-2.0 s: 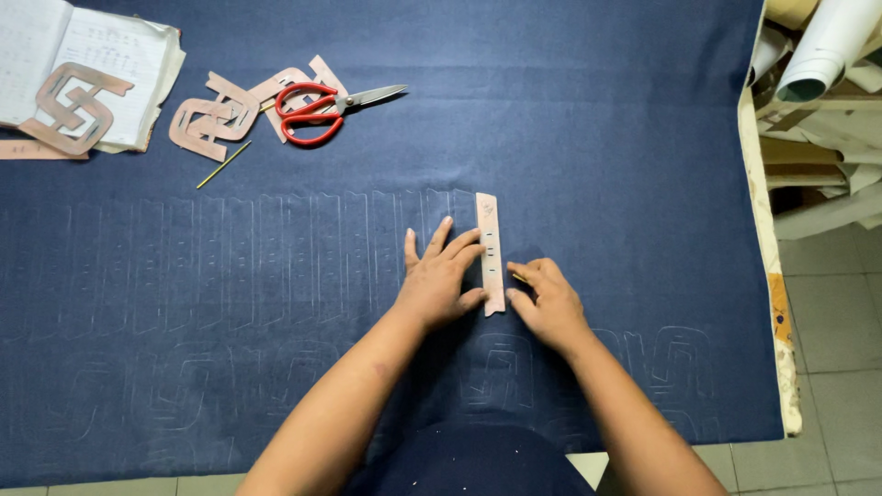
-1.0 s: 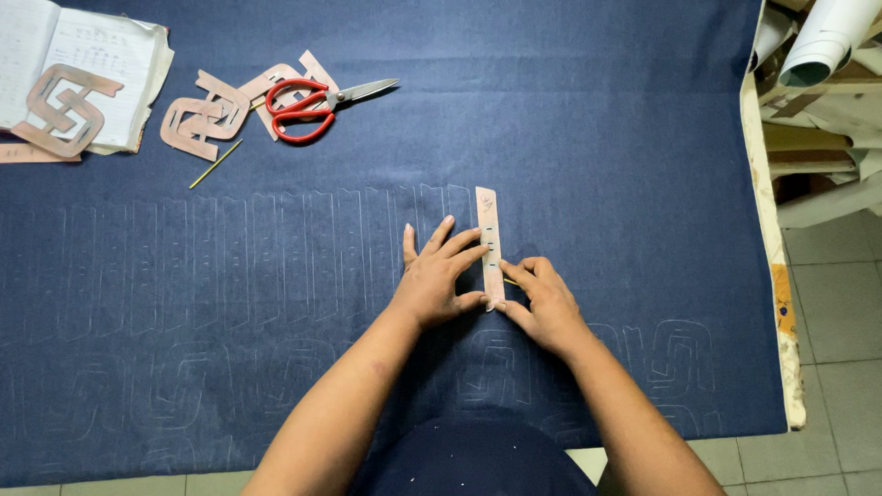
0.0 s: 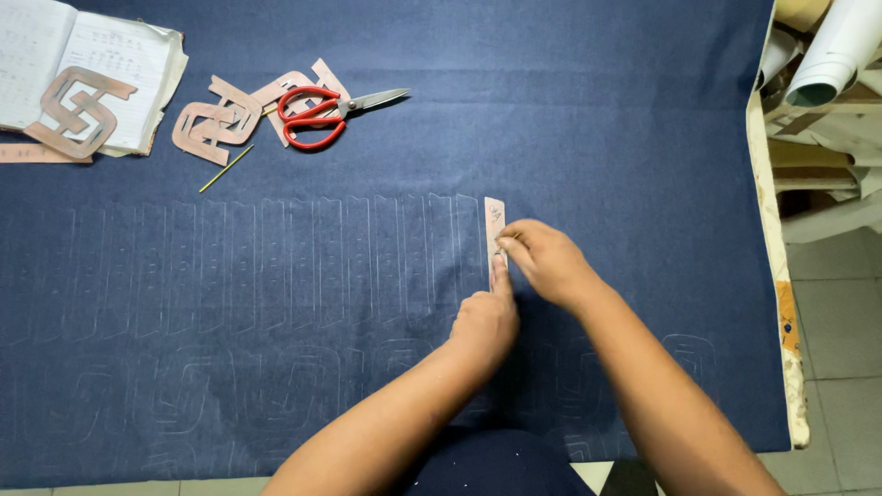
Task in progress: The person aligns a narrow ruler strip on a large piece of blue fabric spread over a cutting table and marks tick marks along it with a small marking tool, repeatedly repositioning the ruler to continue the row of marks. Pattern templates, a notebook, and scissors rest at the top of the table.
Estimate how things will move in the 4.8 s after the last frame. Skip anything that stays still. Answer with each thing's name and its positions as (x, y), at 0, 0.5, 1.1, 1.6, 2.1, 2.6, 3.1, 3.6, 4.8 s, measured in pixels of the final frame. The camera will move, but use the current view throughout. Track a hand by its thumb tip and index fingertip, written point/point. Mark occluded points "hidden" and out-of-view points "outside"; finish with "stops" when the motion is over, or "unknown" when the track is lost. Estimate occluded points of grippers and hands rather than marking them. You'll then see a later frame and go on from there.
thin yellow marking tool: (503, 245) (489, 212) (490, 188) (510, 195) (522, 319) (515, 320) (503, 310) (509, 312) (514, 245)
left hand: (509, 298)/(495, 258) (505, 295)/(499, 281) (503, 280)/(498, 273) (502, 300)/(501, 268) (492, 294)/(499, 259) (492, 306)/(496, 260) (481, 272)/(491, 267) (480, 284)/(488, 265) (484, 285)/(488, 269)
right hand: (502, 240)/(501, 234) (486, 211)/(486, 208) (485, 183)/(484, 181) (507, 190)/(508, 188) (525, 319)/(521, 311) (516, 322)/(512, 315) (502, 314)/(500, 307) (505, 312)/(504, 306) (515, 245)/(511, 238)

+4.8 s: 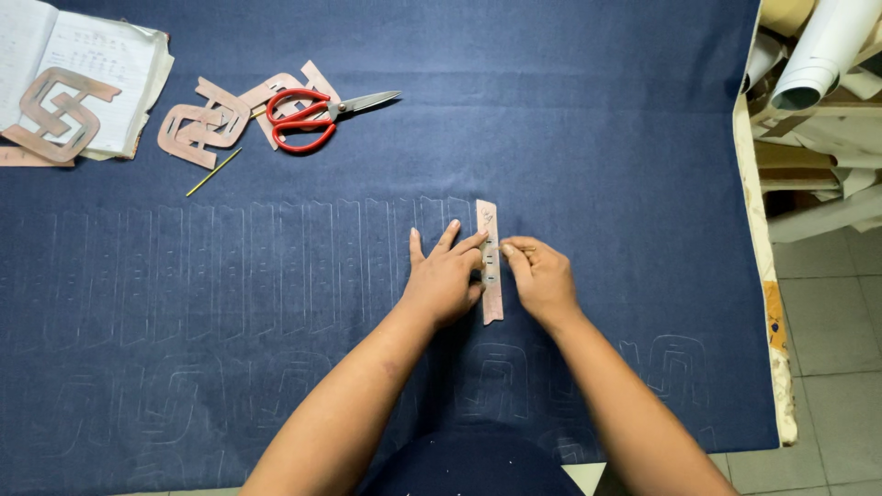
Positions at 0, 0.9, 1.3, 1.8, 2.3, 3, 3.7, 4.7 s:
narrow pink ruler strip: (491, 260) (519, 265) (516, 266) (517, 263) (519, 263) (515, 263) (516, 251) (521, 260)
thin yellow marking tool: (507, 247) (541, 298) (537, 301) (538, 301) (540, 302) (519, 265) (516, 195) (542, 322)
left hand: (478, 288)/(481, 271) (514, 304)/(514, 260) (494, 280)/(512, 255) (512, 316)/(517, 257) (515, 318)/(516, 258) (519, 312)/(514, 271) (527, 305)/(522, 284) (517, 301)/(523, 270)
right hand: (509, 247)/(504, 240) (528, 318)/(532, 281) (526, 327)/(529, 278) (525, 324)/(531, 280) (526, 326)/(531, 281) (521, 258)/(517, 256) (513, 194)/(510, 193) (548, 324)/(546, 316)

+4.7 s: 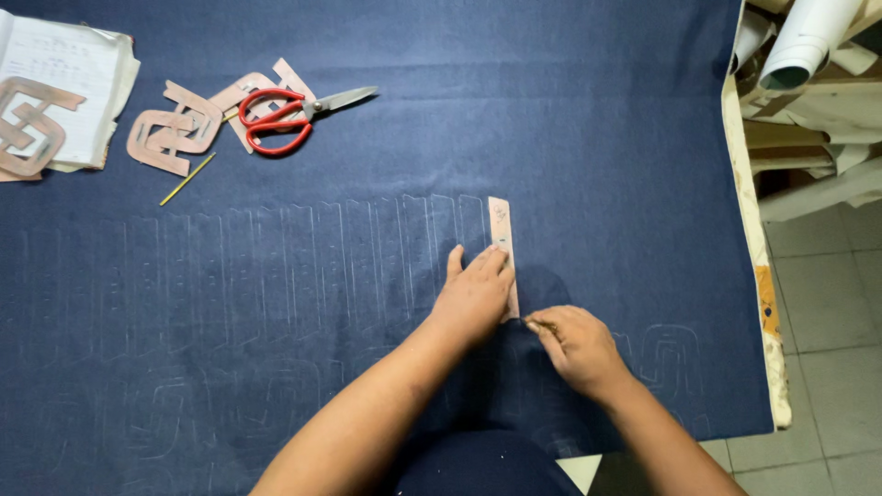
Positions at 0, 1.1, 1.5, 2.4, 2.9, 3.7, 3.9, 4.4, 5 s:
thin yellow marking tool: (529, 321) (512, 290) (528, 280) (517, 252) (516, 208) (645, 357) (658, 378) (661, 378) (665, 382)
left hand: (503, 300)/(509, 268) (483, 274)/(497, 271) (498, 296)/(495, 274) (498, 295)/(494, 277) (498, 295)/(492, 280) (489, 327)/(484, 289) (483, 365)/(469, 324) (480, 368)/(462, 321) (488, 373)/(465, 325)
right hand: (535, 324)/(533, 315) (511, 295)/(506, 283) (528, 281)/(526, 276) (520, 250)/(517, 245) (520, 209)/(517, 202) (641, 362)/(641, 342) (661, 382)/(660, 359) (664, 380)/(664, 360) (667, 383)/(670, 365)

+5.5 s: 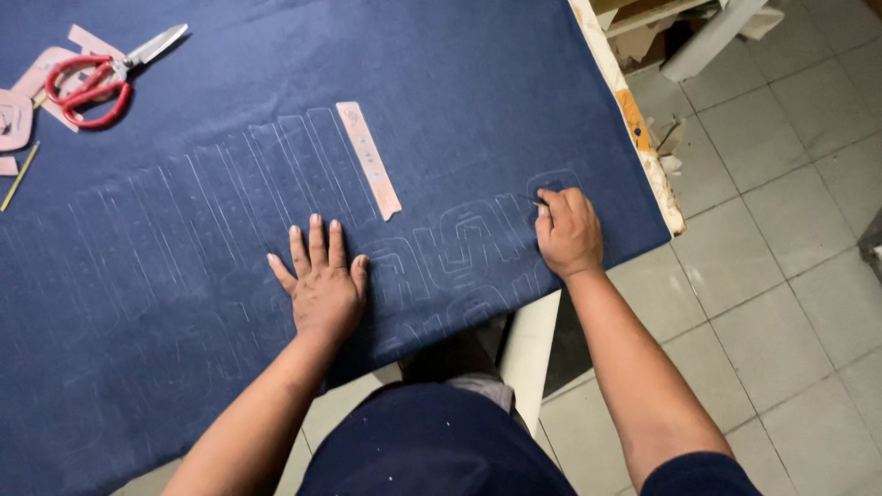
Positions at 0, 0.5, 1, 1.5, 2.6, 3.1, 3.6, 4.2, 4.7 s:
narrow pink ruler strip: (368, 160) (368, 160) (368, 160) (368, 160) (406, 137) stops
thin yellow marking tool: (540, 205) (540, 204) (539, 201) (540, 193) (432, 152) (434, 158) stops
left hand: (365, 254)/(333, 217) (366, 251)/(334, 215) (367, 250)/(334, 215) (366, 250)/(333, 214) (412, 172)/(393, 132) stops
right hand: (541, 208)/(538, 190) (541, 205)/(540, 188) (538, 203)/(537, 186) (537, 197)/(538, 177) (435, 176)/(419, 141) (436, 190)/(420, 149) (433, 187)/(418, 148) stops

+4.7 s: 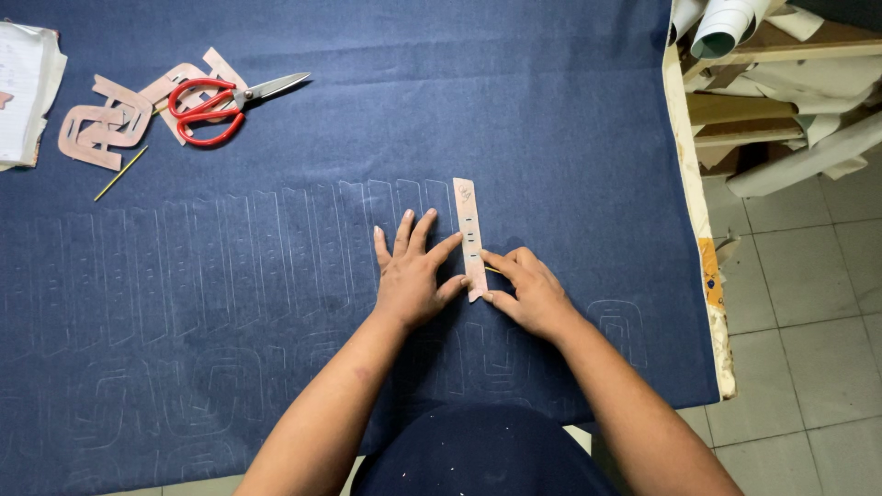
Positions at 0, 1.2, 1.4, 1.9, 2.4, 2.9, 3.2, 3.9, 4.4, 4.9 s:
thin yellow marking tool: (493, 270) (495, 212) (479, 208) (462, 239) (452, 175) (464, 165) (476, 180) (498, 297) (485, 297) (474, 280)
left hand: (467, 282)/(459, 236) (465, 269)/(464, 239) (475, 272)/(474, 247) (483, 282)/(476, 247) (476, 276)/(471, 263) (477, 281)/(471, 256) (468, 276)/(471, 252) (470, 283)/(466, 230) (468, 281)/(466, 234) (458, 248)/(466, 235)
right hand: (485, 296)/(482, 253) (496, 218)/(495, 209) (481, 218)/(473, 200) (459, 236)/(465, 238) (444, 172)/(454, 171) (458, 163)/(464, 163) (474, 179)/(476, 177) (504, 299)/(501, 296) (481, 301)/(484, 298) (471, 281)/(474, 279)

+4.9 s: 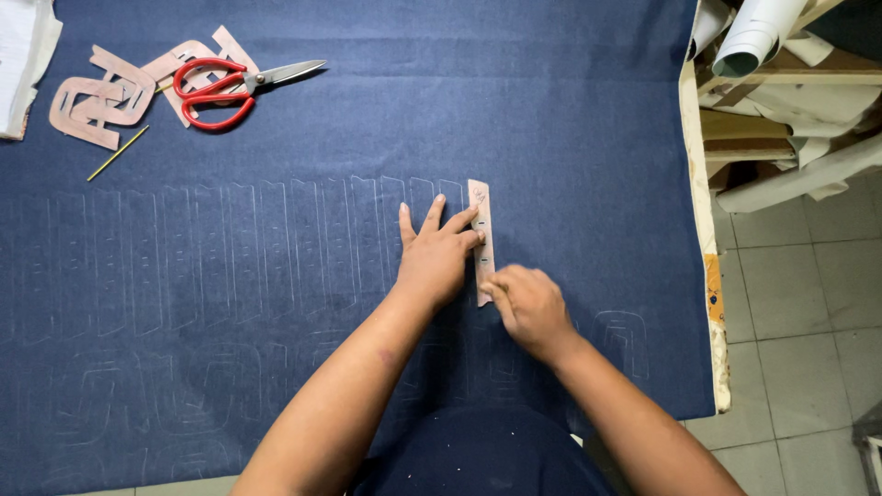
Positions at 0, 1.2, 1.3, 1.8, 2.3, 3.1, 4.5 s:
narrow pink ruler strip: (484, 242) (482, 242) (481, 241) (483, 242) (486, 243) (514, 243) (509, 240)
thin yellow marking tool: (489, 285) (496, 247) (500, 242) (506, 229) (521, 250) (542, 280) (518, 231)
left hand: (472, 251)/(480, 238) (470, 260)/(470, 245) (471, 259)/(469, 246) (472, 260)/(471, 244) (477, 280)/(475, 241) (492, 260)/(507, 233) (525, 286)/(507, 242)
right hand: (486, 286)/(488, 283) (497, 247)/(495, 245) (500, 241)/(497, 237) (497, 223)/(494, 220) (530, 229)/(518, 225) (525, 297)/(525, 256) (519, 230)/(517, 229)

